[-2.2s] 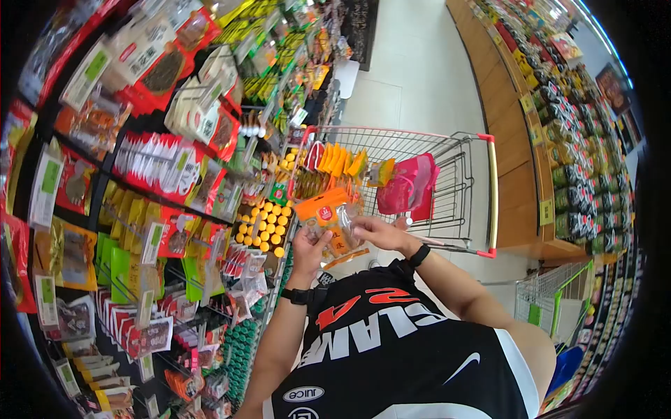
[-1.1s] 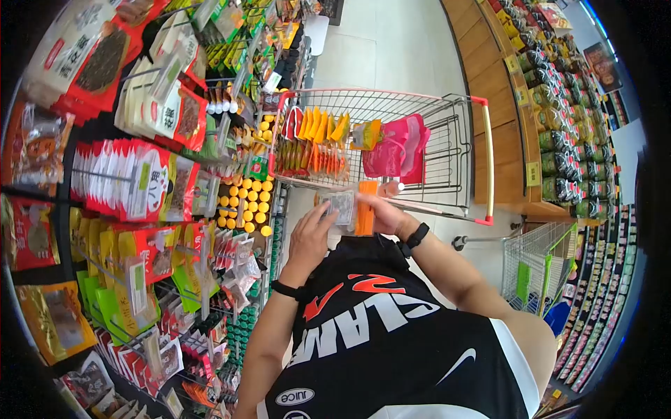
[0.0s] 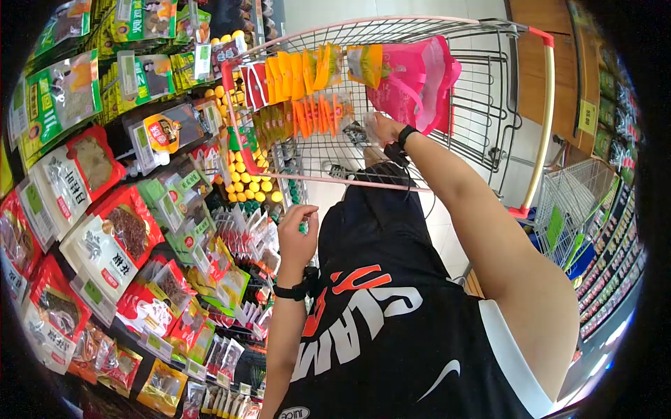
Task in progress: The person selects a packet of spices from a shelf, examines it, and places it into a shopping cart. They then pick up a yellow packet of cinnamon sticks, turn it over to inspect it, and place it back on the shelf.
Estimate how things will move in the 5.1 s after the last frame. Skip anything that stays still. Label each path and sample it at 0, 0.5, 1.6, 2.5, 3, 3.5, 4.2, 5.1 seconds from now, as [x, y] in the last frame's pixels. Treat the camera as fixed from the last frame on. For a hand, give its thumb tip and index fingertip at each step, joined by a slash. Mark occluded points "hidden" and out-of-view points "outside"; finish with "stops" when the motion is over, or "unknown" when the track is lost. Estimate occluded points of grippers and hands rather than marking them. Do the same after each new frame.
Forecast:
orange-topped clear spice packet: [364, 122] [357, 112] [347, 111] stops
orange-topped clear spice packet: [92, 351] [92, 351] [92, 351] [92, 351] [92, 351] [92, 351] [92, 368] [125, 418]
left hand: [315, 214]/[315, 210] [302, 211]/[301, 207] [309, 216]/[307, 211] [278, 268]/[279, 269] [276, 282]/[277, 278] [276, 287]/[276, 283] [277, 286]/[275, 282] [292, 273]/[292, 270]
right hand: [372, 131]/[370, 113] [360, 115]/[364, 119] [352, 122]/[353, 124] [359, 147]/[367, 151] [166, 333]/[168, 328] [107, 378]/[105, 372] [104, 366]/[104, 362] [141, 418]/[135, 415]

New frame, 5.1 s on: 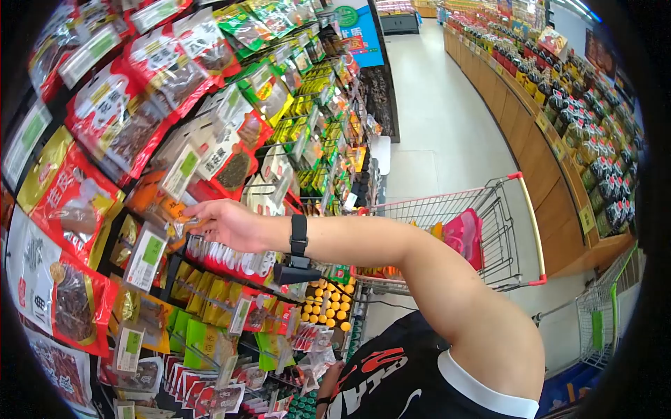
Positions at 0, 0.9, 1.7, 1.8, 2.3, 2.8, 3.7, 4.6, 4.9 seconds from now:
orange-topped clear spice packet: [161, 206] [405, 211] [421, 303] [413, 301] [434, 277] [433, 276] [428, 268] [460, 276] [457, 263]
left hand: [343, 367]/[343, 368] [396, 300]/[391, 302] [440, 296]/[429, 289] [432, 302]/[417, 295] [447, 291]/[419, 284] [442, 290]/[424, 283] [430, 289]/[426, 286] [448, 286]/[439, 280] [436, 271]/[425, 268]
right hand: [199, 214]/[186, 215] [407, 217]/[403, 224] [442, 291]/[438, 298] [445, 287]/[439, 292] [441, 285]/[426, 273] [441, 280]/[427, 270] [441, 267]/[430, 263] [476, 275]/[456, 268] [469, 264]/[455, 253]

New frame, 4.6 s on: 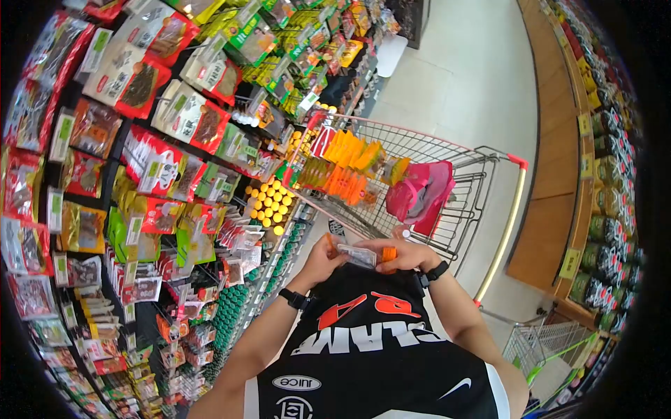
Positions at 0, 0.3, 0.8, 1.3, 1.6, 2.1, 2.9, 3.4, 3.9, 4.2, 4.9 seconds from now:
orange-topped clear spice packet: [364, 255] [376, 233] [372, 221] [374, 211] [372, 192] [370, 192] [370, 192] hidden hidden hidden hidden
yellow cinnamon stick packet: [395, 171] [395, 171] [395, 171] [395, 171] [395, 171] [395, 171] [373, 160] [261, 255] [232, 321] [231, 346] [213, 359]
left hand: [348, 255]/[342, 243] [349, 228]/[341, 218] [327, 207]/[325, 203] [328, 192]/[327, 191] [329, 201]/[328, 199] [329, 202]/[327, 200] [326, 214]/[317, 199] [265, 270]/[248, 259] [228, 339]/[218, 329] [245, 368]/[239, 360] [227, 376]/[223, 371]
right hand: [377, 268]/[359, 246] [387, 244]/[379, 219] [378, 218]/[379, 216] [375, 205]/[379, 210] [370, 193]/[376, 194] [383, 186]/[393, 179] [365, 181]/[365, 168] [286, 293]/[277, 292] [255, 343]/[245, 331] [241, 369]/[230, 357] [221, 382]/[215, 372]

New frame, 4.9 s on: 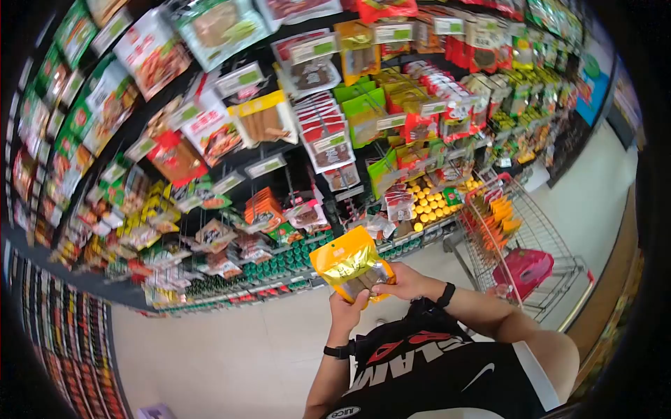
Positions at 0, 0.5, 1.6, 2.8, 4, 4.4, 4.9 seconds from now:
yellow cinnamon stick packet: [353, 266] [407, 170] [391, 74] [388, 63] [364, 54] stops
left hand: [366, 291]/[362, 283] [377, 238]/[376, 235] [422, 41]/[378, 17] [423, 144]/[431, 124] [447, 210]/[452, 203] [524, 256]/[520, 250] [563, 282]/[561, 279]
right hand: [374, 289]/[368, 275] [425, 183]/[419, 181] [426, 86]/[419, 74] [405, 72]/[415, 55] [440, 147]/[439, 144] [515, 250]/[516, 238] [539, 286]/[541, 277]

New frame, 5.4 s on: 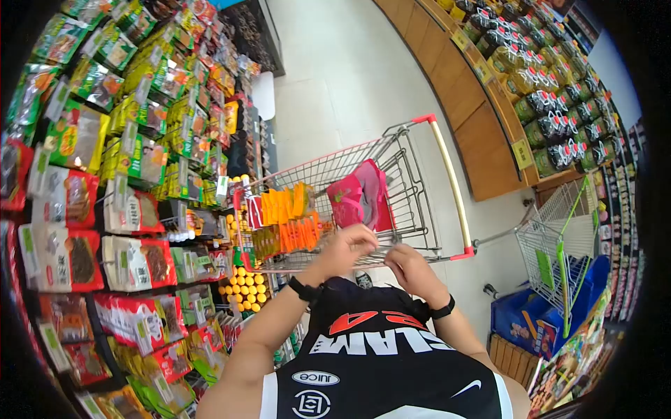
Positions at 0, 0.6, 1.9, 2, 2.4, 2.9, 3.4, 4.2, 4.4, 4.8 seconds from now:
yellow cinnamon stick packet: [302, 199] [303, 197] [344, 218] [354, 236] [365, 293] [313, 330] [254, 391] [176, 399] [171, 410] outside
left hand: [373, 244]/[372, 247] [302, 194]/[303, 196] [338, 223]/[331, 219] [356, 242]/[343, 233] [359, 304]/[340, 297] [310, 398]/[299, 395] outside/[263, 417] outside outside unknown
right hand: [389, 267]/[389, 262] [350, 237]/[352, 236] [388, 260]/[385, 228] [398, 270]/[397, 219] [396, 337]/[361, 286] [333, 348]/[310, 343] [272, 413]/[248, 396] outside outside/[157, 416] outside/[142, 417]

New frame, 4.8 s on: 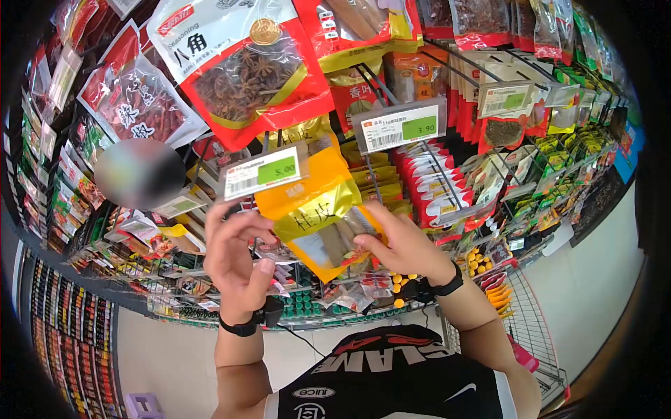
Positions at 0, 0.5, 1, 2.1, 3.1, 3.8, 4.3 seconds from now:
yellow cinnamon stick packet: [318, 213] [307, 201] [317, 186] [300, 153] stops
left hand: [269, 253]/[250, 209] [279, 230]/[245, 180] [287, 260]/[266, 219] [317, 375]/[314, 372] [347, 339]/[388, 351] [470, 336]/[467, 341] [456, 365]/[454, 355]
right hand: [359, 239]/[358, 207] [349, 222]/[347, 190] [342, 210]/[342, 171] [319, 292]/[316, 290] [410, 341]/[414, 333] [498, 329]/[509, 322] [496, 320]/[497, 319]

